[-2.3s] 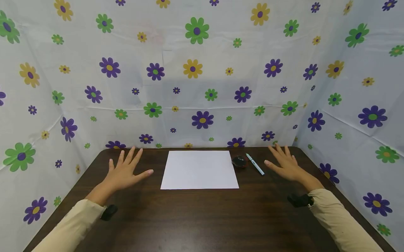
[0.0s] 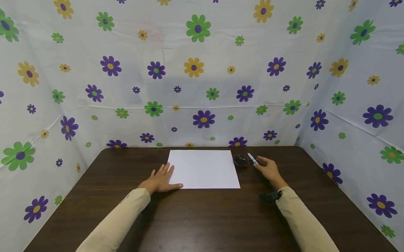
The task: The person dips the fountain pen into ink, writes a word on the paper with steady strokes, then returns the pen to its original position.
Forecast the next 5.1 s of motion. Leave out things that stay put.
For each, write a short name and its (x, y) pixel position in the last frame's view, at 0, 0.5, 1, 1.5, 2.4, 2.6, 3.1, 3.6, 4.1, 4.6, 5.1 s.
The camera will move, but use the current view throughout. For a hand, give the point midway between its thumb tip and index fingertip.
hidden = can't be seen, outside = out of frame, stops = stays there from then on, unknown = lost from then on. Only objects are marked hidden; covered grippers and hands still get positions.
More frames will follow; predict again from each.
light blue fountain pen: (254, 161) (253, 159) (253, 159) (252, 159) (257, 161) (260, 160) (263, 159) (261, 159) (257, 158) (253, 158) (252, 157)
right hand: (257, 161) (256, 160) (255, 161) (255, 161) (258, 156) (256, 155) (255, 156) (251, 158) (249, 161) (246, 162) (245, 161)

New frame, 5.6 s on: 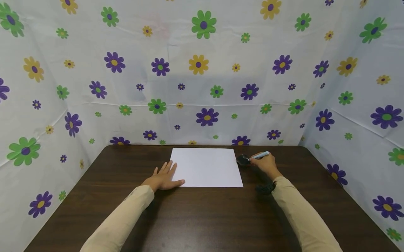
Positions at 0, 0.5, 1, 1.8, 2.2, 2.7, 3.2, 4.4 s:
light blue fountain pen: (259, 156) (256, 157) (256, 155) (255, 156) (256, 155) (257, 155) (241, 151) (209, 157)
right hand: (252, 160) (249, 161) (249, 158) (249, 160) (252, 160) (250, 159) (233, 155) (202, 161)

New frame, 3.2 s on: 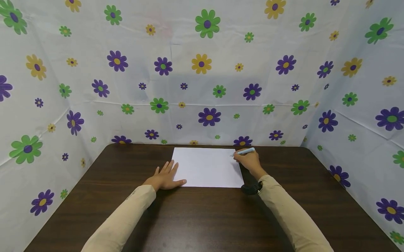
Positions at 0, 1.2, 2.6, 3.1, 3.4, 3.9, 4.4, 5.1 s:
light blue fountain pen: (244, 152) (211, 158) (210, 158) (212, 158) (215, 157) (220, 158) (227, 158) (227, 158)
right hand: (235, 155) (204, 161) (204, 162) (206, 162) (209, 162) (215, 162) (222, 162) (222, 162)

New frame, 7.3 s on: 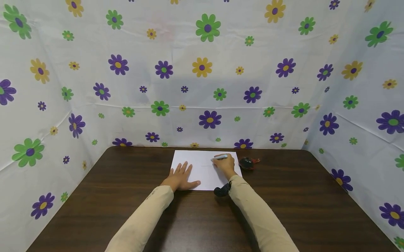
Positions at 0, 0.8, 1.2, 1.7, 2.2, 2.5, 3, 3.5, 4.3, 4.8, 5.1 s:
light blue fountain pen: (220, 157) (219, 158) (219, 158) (219, 160) (218, 163) (218, 165) (217, 168) (214, 172) (213, 173) (219, 165) (221, 164)
right hand: (213, 160) (213, 160) (213, 161) (213, 163) (213, 166) (213, 168) (212, 171) (208, 175) (207, 176) (212, 169) (214, 168)

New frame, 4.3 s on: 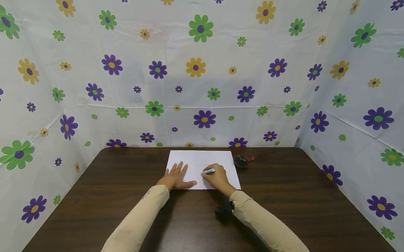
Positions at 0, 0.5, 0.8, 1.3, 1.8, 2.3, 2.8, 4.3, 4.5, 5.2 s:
light blue fountain pen: (208, 172) (214, 164) (216, 163) (215, 162) (215, 163) (217, 164) (219, 167) (223, 169) (223, 168) (245, 154)
right hand: (202, 175) (207, 168) (209, 167) (209, 167) (209, 167) (211, 169) (213, 171) (218, 174) (218, 172) (236, 156)

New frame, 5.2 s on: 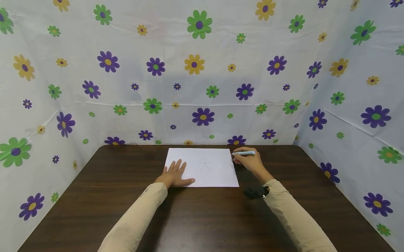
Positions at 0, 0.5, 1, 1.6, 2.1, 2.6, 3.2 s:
light blue fountain pen: (244, 153) (263, 158) (265, 161) (261, 163) (256, 164) (252, 158) (252, 158)
right hand: (234, 154) (258, 155) (265, 153) (260, 159) (255, 161) stops

